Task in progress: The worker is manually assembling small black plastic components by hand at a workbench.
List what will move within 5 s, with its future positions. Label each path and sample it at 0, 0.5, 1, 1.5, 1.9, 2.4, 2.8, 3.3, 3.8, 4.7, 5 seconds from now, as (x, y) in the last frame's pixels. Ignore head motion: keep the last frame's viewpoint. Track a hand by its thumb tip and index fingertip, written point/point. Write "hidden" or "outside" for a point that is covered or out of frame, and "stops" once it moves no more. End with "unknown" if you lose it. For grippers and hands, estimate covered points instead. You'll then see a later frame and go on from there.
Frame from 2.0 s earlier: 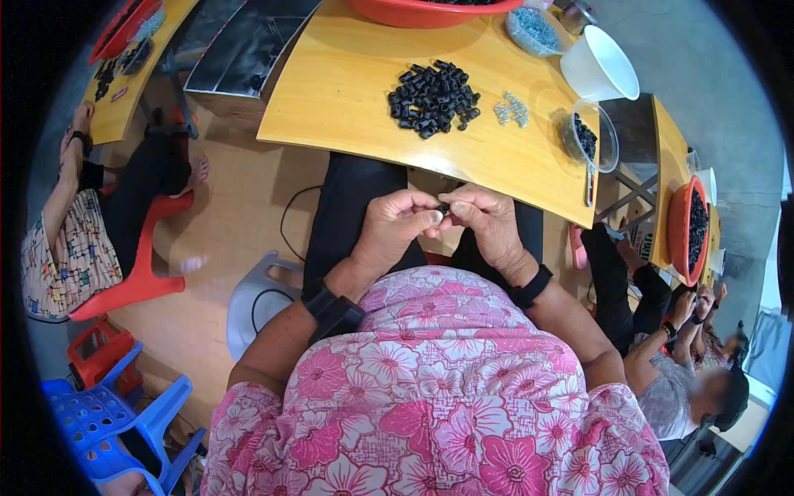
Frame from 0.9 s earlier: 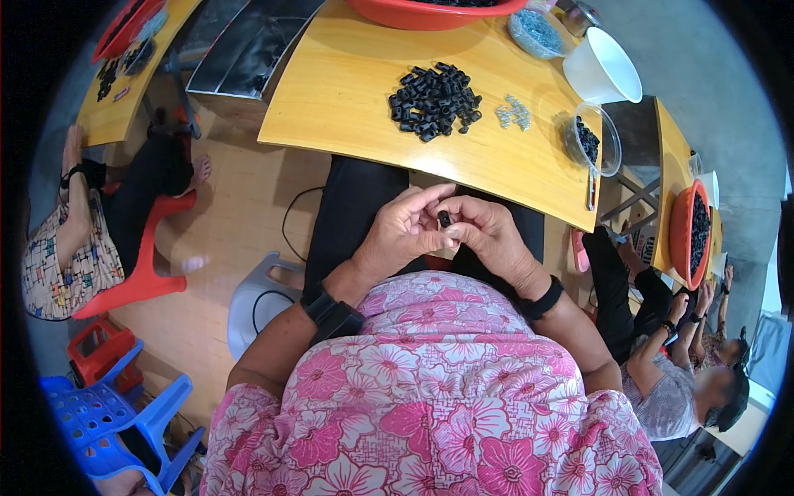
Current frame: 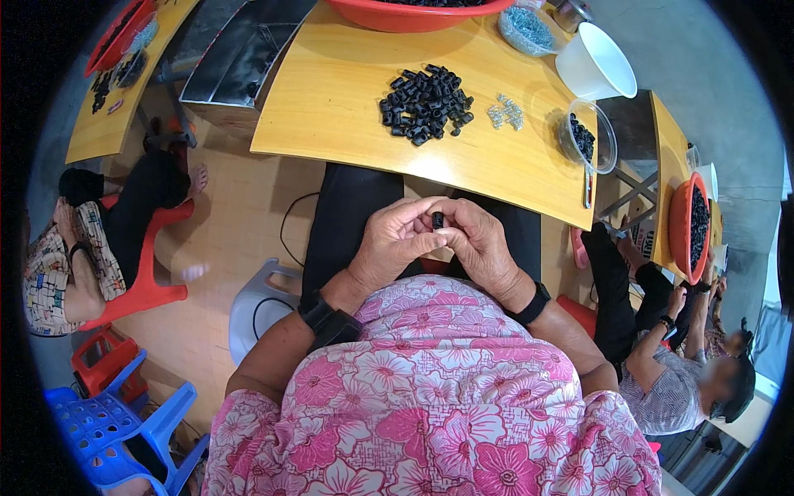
small black plastic cap: (438, 219) (436, 219) (443, 220) (440, 219) (439, 216) (437, 215) (438, 218) (437, 214) (437, 215) (452, 236) (455, 240)
left hand: (442, 241)/(445, 204) (438, 236)/(442, 202) (435, 228)/(440, 217) (434, 228)/(435, 218) (436, 224)/(436, 214) (436, 223)/(434, 218) (432, 226)/(433, 216) (438, 230)/(445, 202) (435, 232)/(440, 197) (444, 242)/(447, 228) (450, 248)/(451, 237)
right hand: (437, 233)/(434, 210) (437, 230)/(434, 209) (458, 209)/(442, 226) (454, 210)/(445, 233) (448, 207)/(441, 211) (447, 209)/(446, 214) (455, 209)/(435, 216) (447, 212)/(434, 216) (439, 228)/(438, 212) (473, 228)/(460, 246) (476, 228)/(457, 246)

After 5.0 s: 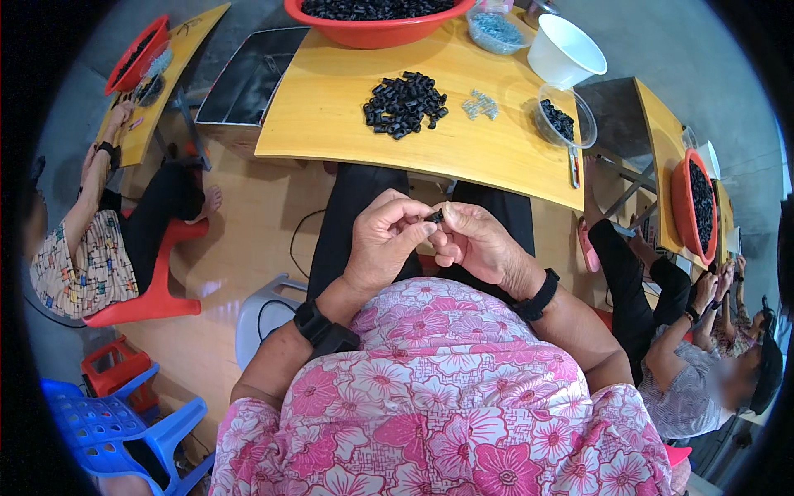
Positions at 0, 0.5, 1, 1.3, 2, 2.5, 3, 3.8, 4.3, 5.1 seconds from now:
left hand: (431, 227)/(431, 216) (430, 226)/(431, 221) (434, 232)/(435, 201) (433, 235)/(436, 203) (433, 227)/(438, 198) (431, 228)/(433, 215) (429, 226)/(432, 213) (433, 231)/(434, 200) (433, 226)/(436, 198) (429, 228)/(432, 221)
right hand: (451, 202)/(438, 224) (444, 205)/(438, 228) (433, 222)/(428, 223) (434, 230)/(429, 207) (436, 214)/(428, 214) (451, 204)/(437, 225) (447, 201)/(439, 225) (429, 227)/(424, 209) (435, 210)/(426, 214) (444, 206)/(441, 212)

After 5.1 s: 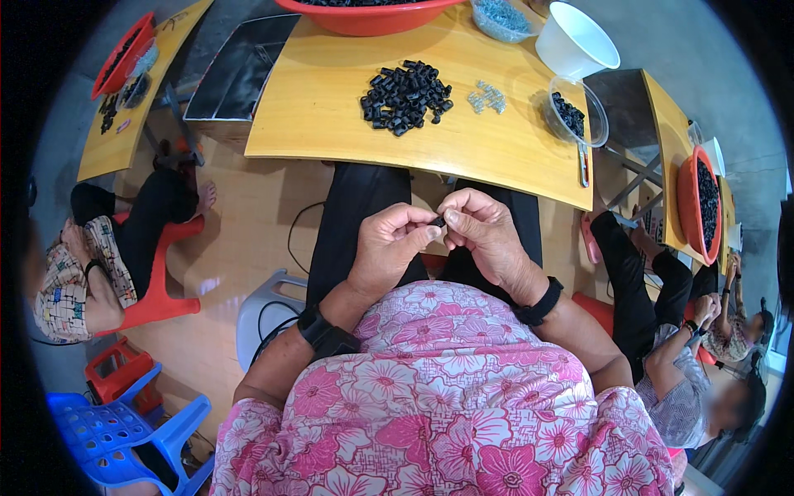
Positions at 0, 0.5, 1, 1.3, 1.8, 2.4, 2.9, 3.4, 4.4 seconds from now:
left hand: (434, 231)/(437, 224) (432, 228)/(435, 224) (424, 225)/(430, 220) (425, 221)/(431, 220) (422, 217)/(431, 221) (424, 220)/(430, 226) (441, 245)/(440, 197) (443, 252)/(440, 206) (424, 229)/(430, 199)
right hand: (450, 209)/(446, 214) (444, 214)/(444, 218) (441, 225)/(439, 206) (436, 235)/(432, 202) (439, 232)/(434, 203) (439, 237)/(432, 210) (443, 238)/(437, 206) (442, 241)/(436, 210) (557, 122)/(560, 108)

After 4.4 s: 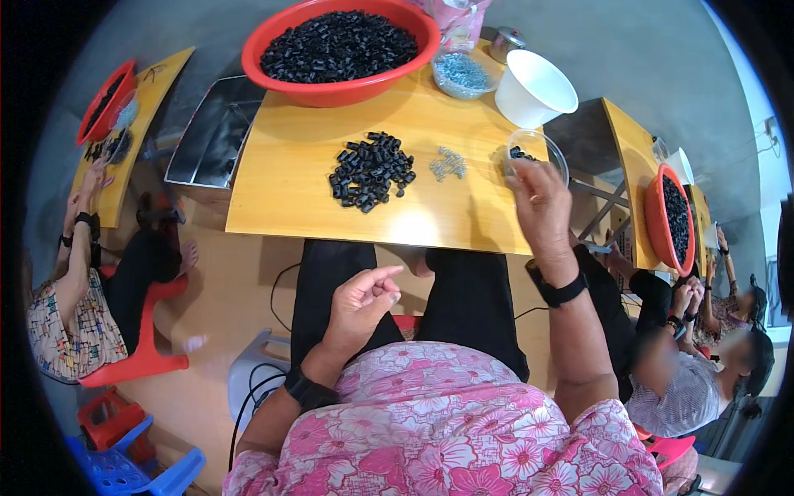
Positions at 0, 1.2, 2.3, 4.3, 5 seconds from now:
small black plastic cap: hidden (409, 255) (400, 288) stops
right hand: (515, 180)/(516, 166) (420, 260)/(417, 253) (470, 179)/(478, 177) (471, 186)/(470, 183) (473, 184)/(472, 184)

